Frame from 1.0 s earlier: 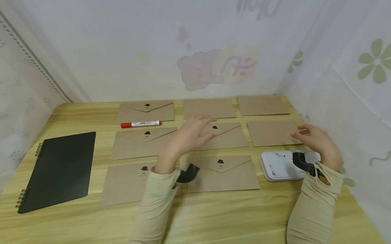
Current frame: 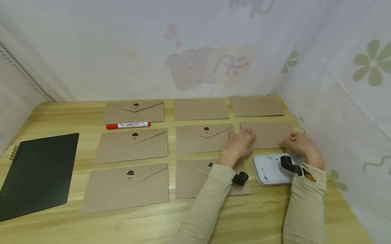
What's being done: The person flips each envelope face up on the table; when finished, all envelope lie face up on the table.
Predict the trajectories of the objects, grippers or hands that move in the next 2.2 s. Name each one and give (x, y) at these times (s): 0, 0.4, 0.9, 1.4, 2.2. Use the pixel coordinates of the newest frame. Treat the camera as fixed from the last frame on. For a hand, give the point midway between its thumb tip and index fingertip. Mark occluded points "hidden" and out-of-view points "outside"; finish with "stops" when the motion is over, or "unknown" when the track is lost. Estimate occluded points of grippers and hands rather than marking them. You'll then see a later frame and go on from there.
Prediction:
brown envelope with hat print: (269, 135) (268, 135) (270, 134) (271, 131) (274, 127)
left hand: (251, 143) (250, 145) (249, 143) (248, 140) (241, 129)
right hand: (285, 138) (289, 141) (298, 141) (299, 131) (298, 119)

